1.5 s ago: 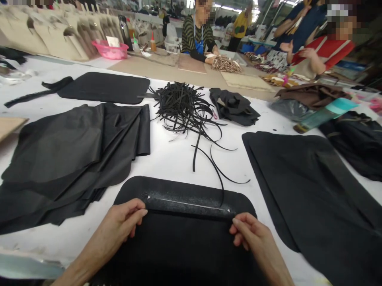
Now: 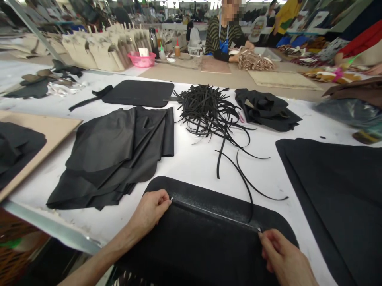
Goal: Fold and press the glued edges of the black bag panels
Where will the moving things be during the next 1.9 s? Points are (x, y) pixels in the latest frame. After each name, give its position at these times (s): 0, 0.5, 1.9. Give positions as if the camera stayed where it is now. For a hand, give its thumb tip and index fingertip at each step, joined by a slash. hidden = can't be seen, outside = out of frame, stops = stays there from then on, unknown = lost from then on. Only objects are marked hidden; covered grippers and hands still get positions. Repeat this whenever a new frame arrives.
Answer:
black lining fabric piece: (200, 253) (201, 252) (208, 266)
left hand: (171, 200)/(168, 207) (171, 201)/(167, 207) (190, 226)/(207, 218)
right hand: (260, 235)/(262, 249) (260, 233)/(261, 247) (230, 242)/(219, 221)

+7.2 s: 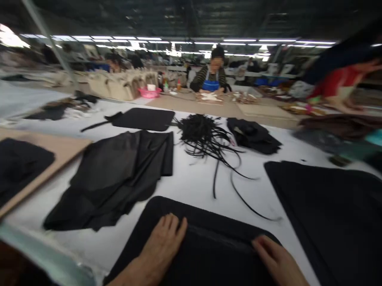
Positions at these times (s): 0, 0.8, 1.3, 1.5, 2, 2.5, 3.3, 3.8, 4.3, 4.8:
black rounded bag panel with slit: (206, 250) (200, 254) (204, 260) (203, 260) (204, 261) (203, 260) (205, 260) (203, 260) (208, 267) (201, 265)
black lining fabric piece: (206, 265) (212, 285) outside outside (200, 285) (204, 285) (201, 285) (202, 285) outside outside
left hand: (174, 233)/(186, 220) (172, 228)/(193, 220) (179, 227)/(202, 221) (179, 228)/(202, 221) (175, 230)/(195, 221) (162, 226)/(181, 219) (178, 251)/(196, 239) (200, 272)/(215, 258) (190, 266)/(215, 260) (227, 247)/(234, 253)
right hand: (251, 237)/(256, 253) (258, 242)/(262, 254) (259, 244)/(264, 249) (256, 242)/(249, 238) (220, 248)/(208, 226) (257, 261)/(243, 239) (225, 230)/(219, 221) (218, 224)/(219, 224) (233, 213)/(234, 222) (230, 215)/(233, 220)

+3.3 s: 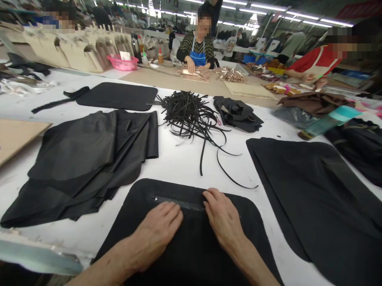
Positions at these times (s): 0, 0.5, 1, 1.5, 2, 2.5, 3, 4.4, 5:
black lining fabric piece: (188, 252) (189, 251) (195, 256) (196, 261) (194, 260) (185, 254) (182, 253) (187, 253) (190, 254)
left hand: (166, 227)/(183, 214) (187, 241)/(200, 227) (178, 237)/(201, 229) (211, 217)/(217, 220) (209, 221)/(212, 224) (164, 206)/(168, 210) (166, 204)/(170, 209) (178, 219)/(188, 211) (158, 215)/(171, 210)
right hand: (210, 202)/(204, 196) (204, 198)/(205, 198) (217, 188)/(219, 195) (215, 189)/(217, 194) (227, 221)/(218, 219) (225, 222)/(215, 222) (194, 213)/(189, 214) (197, 217)/(190, 211) (225, 223)/(215, 216)

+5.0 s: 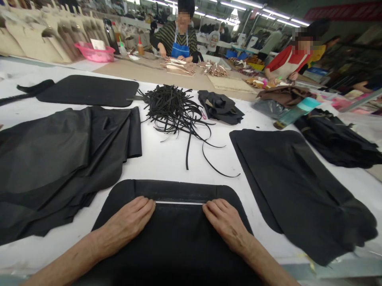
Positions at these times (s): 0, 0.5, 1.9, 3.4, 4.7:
black lining fabric piece: (178, 248) (183, 242) (162, 247) (180, 244) (163, 241)
left hand: (143, 215)/(157, 207) (136, 214)/(157, 209) (117, 202)/(132, 201) unknown
right hand: (211, 213)/(202, 207) (229, 213)/(219, 208) (171, 216)/(160, 211) (158, 239)/(153, 206) (157, 196)/(154, 200)

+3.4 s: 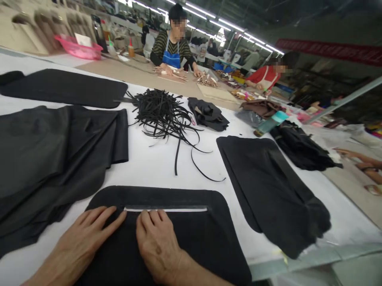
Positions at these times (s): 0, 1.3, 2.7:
black rounded bag panel with slit: (160, 234) (162, 230) (161, 212)
black lining fabric piece: (167, 254) (150, 253) hidden
right hand: (144, 252)/(139, 216) (144, 204)/(141, 209) (173, 200)/(172, 201)

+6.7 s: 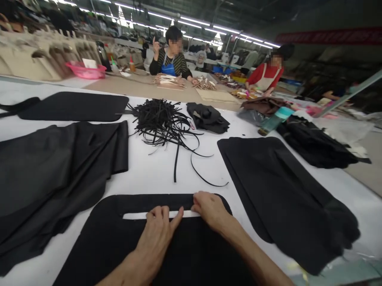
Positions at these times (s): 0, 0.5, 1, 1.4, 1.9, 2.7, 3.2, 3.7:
black rounded bag panel with slit: (158, 237) (159, 238) (158, 238) (157, 238) (157, 238) (150, 249) (159, 244) (159, 246)
black lining fabric piece: (167, 257) (171, 260) (171, 261) (171, 263) (174, 263) (150, 276) (152, 271) (151, 274)
left hand: (161, 223)/(182, 208) (166, 219)/(189, 208) (166, 220)/(188, 207) (182, 221)/(189, 212) (191, 219)/(204, 208) (181, 265)/(182, 218) (175, 271)/(177, 222) (115, 269)/(122, 223)
right hand: (195, 205)/(196, 207) (204, 196)/(205, 202) (206, 206)/(209, 207) (208, 208)/(211, 208) (211, 208)/(211, 206) (184, 242)/(176, 219) (191, 243)/(188, 219) (188, 247)/(186, 219)

